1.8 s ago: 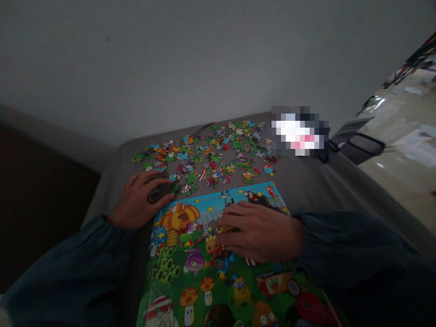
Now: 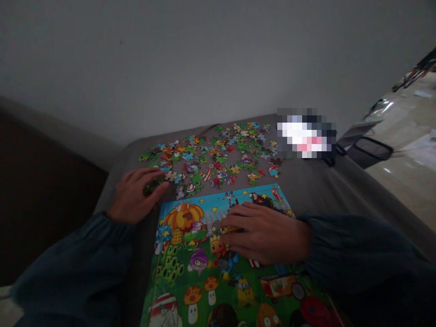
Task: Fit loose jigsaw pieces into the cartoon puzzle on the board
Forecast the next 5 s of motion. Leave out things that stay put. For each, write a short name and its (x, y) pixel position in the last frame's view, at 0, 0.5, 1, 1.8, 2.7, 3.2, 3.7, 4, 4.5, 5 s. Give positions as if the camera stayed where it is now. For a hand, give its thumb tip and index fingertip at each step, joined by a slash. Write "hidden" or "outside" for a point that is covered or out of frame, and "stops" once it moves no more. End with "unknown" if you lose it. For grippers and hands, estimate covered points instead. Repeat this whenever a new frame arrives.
purple jigsaw piece: (169, 184) (165, 188) (197, 232) (206, 214) (214, 211) (219, 210) (214, 214) stops
left hand: (167, 185)/(165, 176) (165, 187)/(161, 189) (201, 239)/(188, 245) (206, 230)/(205, 214) (208, 240)/(213, 204) (206, 233)/(201, 222) (202, 225)/(209, 227) (202, 227)/(208, 229) stops
right hand: (230, 247)/(222, 244) (230, 247)/(225, 243) (229, 243)/(225, 240) (230, 243)/(225, 238) (225, 234)/(217, 228) (226, 230)/(216, 219) (225, 232)/(215, 220) (227, 231)/(218, 224) (227, 230)/(216, 222) (227, 232)/(217, 220)

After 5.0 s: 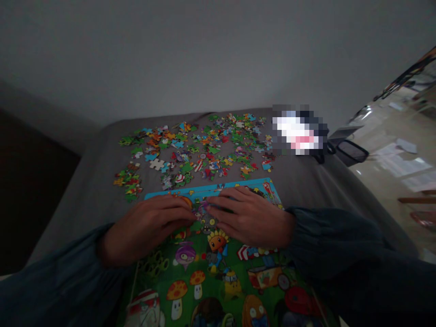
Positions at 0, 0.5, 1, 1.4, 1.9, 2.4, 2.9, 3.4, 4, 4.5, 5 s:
purple jigsaw piece: (203, 208) (209, 203) (206, 205) (205, 213) (202, 218) (206, 223) stops
left hand: (192, 222)/(198, 222) (192, 222)/(198, 224) (196, 222)/(198, 221) (197, 221)/(202, 218) (185, 209)/(186, 209) (150, 168)/(151, 166) (149, 164)/(148, 161) (158, 126)/(153, 118) (133, 127)/(133, 126) (140, 152)/(133, 152) (149, 141)/(145, 146)
right hand: (216, 225)/(207, 213) (209, 206)/(206, 203) (216, 209)/(209, 207) (207, 221)/(208, 216) (203, 249)/(207, 221) (207, 242)/(203, 219) (206, 240)/(202, 218) (207, 238)/(201, 219) (215, 234)/(202, 223) (215, 234)/(204, 223) (215, 233)/(206, 223)

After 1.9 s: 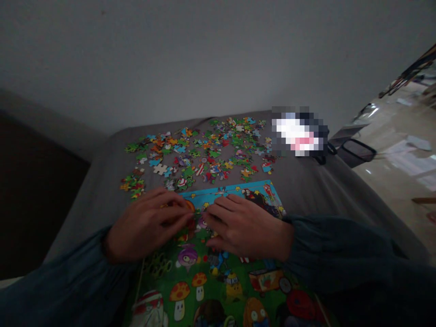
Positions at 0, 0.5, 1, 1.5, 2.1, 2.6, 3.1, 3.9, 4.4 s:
left hand: (186, 212)/(188, 212) (154, 173)/(155, 171) (153, 169)/(152, 166) (161, 132)/(156, 125) (138, 134)/(137, 134) (145, 158)/(138, 158) (153, 148)/(149, 152) (219, 179)/(223, 174) (206, 177)/(204, 178)
right hand: (205, 251)/(209, 223) (209, 244)/(204, 222) (208, 242)/(204, 221) (208, 240)/(203, 222) (216, 237)/(204, 226) (216, 236)/(205, 226) (216, 236)/(207, 226) (246, 165)/(242, 148) (241, 166)/(237, 154)

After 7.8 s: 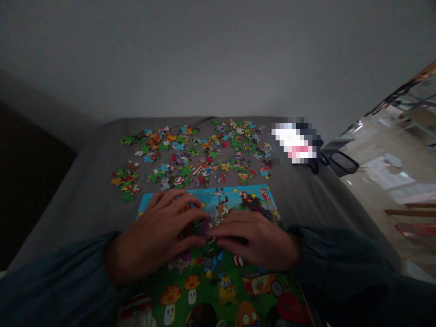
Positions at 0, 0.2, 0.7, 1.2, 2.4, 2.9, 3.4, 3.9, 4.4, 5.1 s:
purple jigsaw piece: (203, 229) (205, 231) (202, 243) (202, 243) (204, 242) (204, 242) (204, 242) hidden hidden hidden
left hand: (203, 240)/(208, 221) (204, 239)/(209, 222) (193, 246)/(207, 229) (193, 246)/(204, 235) (193, 249)/(206, 227) (193, 249)/(198, 232) (194, 235)/(212, 219) (193, 233)/(202, 220) (189, 232)/(197, 230) (193, 236)/(199, 239)
right hand: (217, 245)/(205, 239) (220, 243)/(206, 237) (218, 249)/(201, 235) (219, 260)/(210, 259) (212, 265)/(211, 235) (219, 242)/(213, 238) (217, 246)/(210, 237) (219, 246)/(208, 235) (218, 249)/(209, 241) (219, 248)/(208, 240)

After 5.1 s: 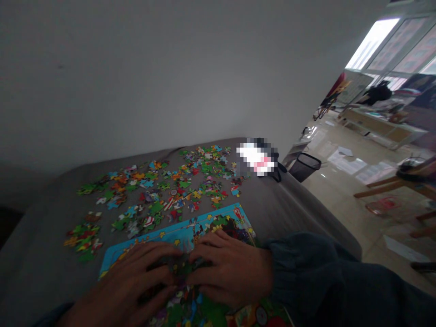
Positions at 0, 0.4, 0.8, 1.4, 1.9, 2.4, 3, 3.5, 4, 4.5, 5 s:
purple jigsaw piece: hidden hidden hidden hidden hidden hidden hidden hidden (169, 279) (149, 289) (149, 289)
gray-green patterned jigsaw piece: hidden hidden hidden hidden hidden (198, 160) (190, 197) (188, 264) (188, 264) (187, 267) (182, 272)
left hand: (170, 284)/(178, 286) (176, 286)/(175, 289) (182, 294)/(175, 289) (183, 297)/(177, 289) outside/(176, 295) outside/(175, 294) outside/(178, 292) (175, 286)/(186, 267) (171, 306)/(186, 258) (156, 298)/(167, 270) (152, 311)/(165, 285)
right hand: (197, 291)/(187, 284) (212, 212)/(202, 211) (188, 166)/(185, 155) (188, 161)/(188, 158) (183, 161)/(184, 153) (198, 161)/(195, 159) (192, 199)/(187, 193) (196, 273)/(189, 274) (200, 273)/(187, 263) (200, 268)/(187, 260) (191, 281)/(180, 259)

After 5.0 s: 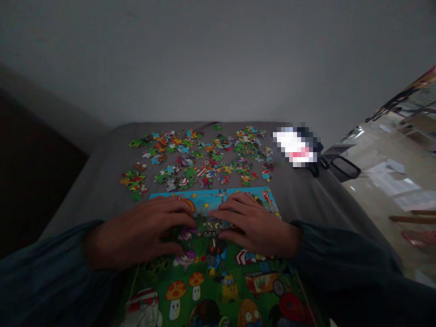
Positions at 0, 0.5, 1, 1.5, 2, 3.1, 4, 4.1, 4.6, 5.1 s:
left hand: (182, 249)/(194, 233) (178, 252)/(195, 228) (176, 273)/(182, 252) (178, 271)/(181, 256) (170, 275)/(178, 260) (172, 273)/(180, 259) (176, 274)/(181, 258) (177, 275)/(182, 258) (173, 276)/(180, 259) (173, 274)/(183, 257)
right hand: (218, 237)/(208, 217) (220, 232)/(209, 223) (217, 231)/(212, 226) (211, 226)/(207, 223) (212, 226)/(208, 224) (220, 233)/(213, 232) stops

